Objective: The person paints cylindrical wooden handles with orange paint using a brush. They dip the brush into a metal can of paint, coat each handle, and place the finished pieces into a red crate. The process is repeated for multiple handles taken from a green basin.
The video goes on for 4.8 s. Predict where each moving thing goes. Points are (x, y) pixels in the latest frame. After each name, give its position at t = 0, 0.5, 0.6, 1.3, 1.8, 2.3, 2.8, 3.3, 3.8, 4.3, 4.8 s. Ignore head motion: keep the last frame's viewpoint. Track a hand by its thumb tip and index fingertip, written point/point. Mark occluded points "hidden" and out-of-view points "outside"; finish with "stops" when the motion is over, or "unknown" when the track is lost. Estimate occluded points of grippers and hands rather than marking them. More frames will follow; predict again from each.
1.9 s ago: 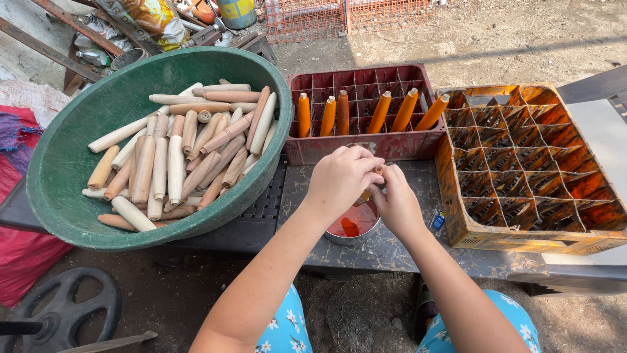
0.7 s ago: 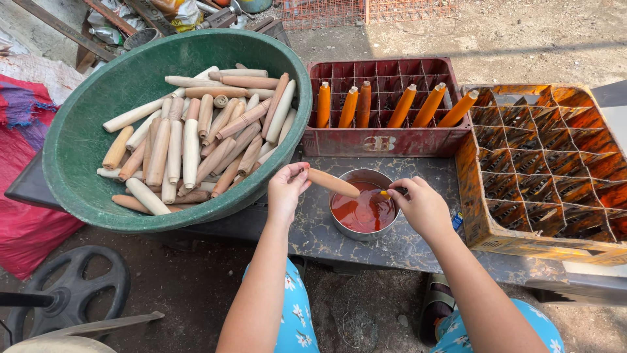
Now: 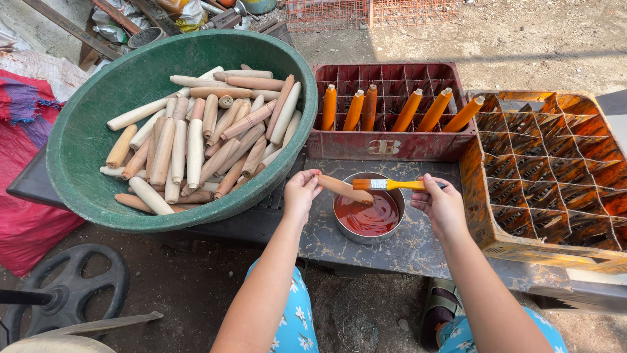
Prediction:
cylindrical wooden handle: (344, 188) (339, 185) (336, 185) (363, 190) (356, 187) (361, 187) (356, 183) (357, 182) (348, 175) (355, 185) (365, 181)
yellow-handled paintbrush: (397, 184) (393, 188) (400, 189) (414, 182) (426, 190) (398, 186) (426, 194) (403, 190) (422, 197) (405, 195) (394, 184)
left hand: (316, 177)/(320, 172) (307, 175)/(311, 169) (304, 174)/(308, 168) (341, 173)/(343, 166) (325, 168)/(328, 164) (329, 170)/(331, 167) (325, 169)/(327, 166) (325, 169)/(326, 168) (314, 166)/(314, 168) (326, 169)/(323, 174) (335, 170)/(335, 174)
right hand: (428, 176)/(421, 180) (415, 181)/(415, 184) (421, 182)/(424, 184) (450, 177)/(446, 178) (455, 182)/(454, 184) (433, 185)/(427, 185) (460, 190)/(453, 191) (439, 190)/(434, 189) (442, 194)/(444, 196) (423, 192)/(426, 193) (426, 180)/(425, 180)

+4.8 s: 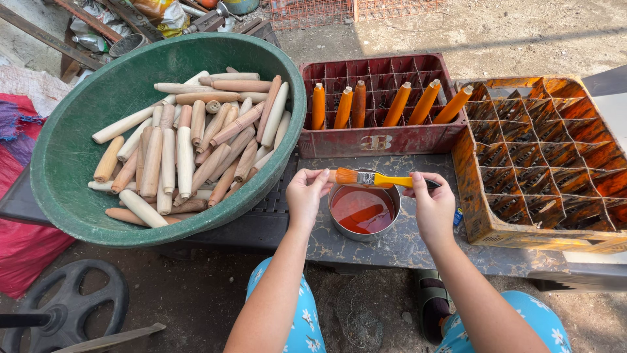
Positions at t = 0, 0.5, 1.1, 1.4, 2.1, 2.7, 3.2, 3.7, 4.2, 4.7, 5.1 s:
cylindrical wooden handle: (357, 179) (350, 182) (339, 178) (336, 193) (330, 188) (347, 183) (352, 180) (329, 171) (339, 178) (350, 180) (352, 175)
yellow-handled paintbrush: (386, 180) (392, 185) (400, 197) (398, 195) (393, 189) (381, 178) (390, 177) (411, 182) (405, 178) (383, 174) (392, 172)
left hand: (325, 171)/(326, 174) (315, 167)/(316, 172) (304, 167)/(304, 169) (313, 173)/(314, 168) (311, 175)/(314, 168) (324, 173)/(327, 167) (320, 168)/(324, 163) (290, 162)/(293, 157) (313, 168)/(316, 164) (326, 172)/(324, 165) (325, 171)/(323, 165)
right hand: (418, 175)/(416, 175) (418, 182)/(418, 183) (407, 193)/(415, 192) (408, 190)/(414, 189) (414, 180)/(415, 180) (414, 172)/(408, 174) (422, 170)/(418, 172) (435, 172)/(437, 175) (433, 169)/(435, 171) (421, 172)/(417, 170) (426, 171)/(425, 170)

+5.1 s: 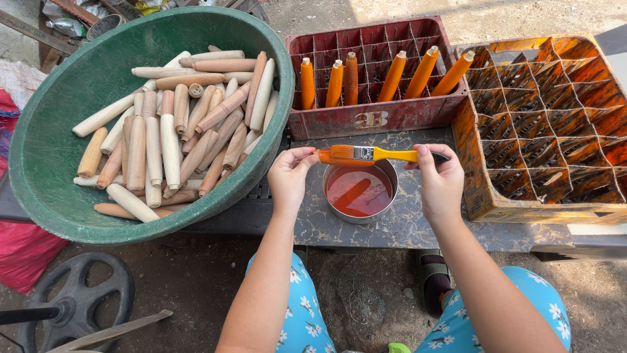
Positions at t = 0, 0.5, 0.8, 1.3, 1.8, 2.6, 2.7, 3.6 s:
cylindrical wooden handle: (345, 159) (325, 178) (325, 176) (324, 182) (325, 179) (324, 179) (323, 180) (325, 185)
yellow-handled paintbrush: (387, 154) (395, 156) (390, 165) (381, 164) (368, 166) (368, 169) (373, 174) (373, 181)
left hand: (315, 156)/(313, 150) (298, 155)/(303, 156) (300, 167)/(309, 154) (297, 169)/(301, 147) (299, 167)/(296, 151) (296, 168)/(292, 152) (294, 168)/(290, 154) (300, 174)/(306, 168)
right hand: (423, 151)/(423, 149) (425, 148)/(428, 147) (412, 154)/(414, 156) (408, 152)/(409, 153) (397, 154)/(397, 156) (395, 157)/(396, 159) (393, 160)/(397, 164) (390, 169)/(392, 172)

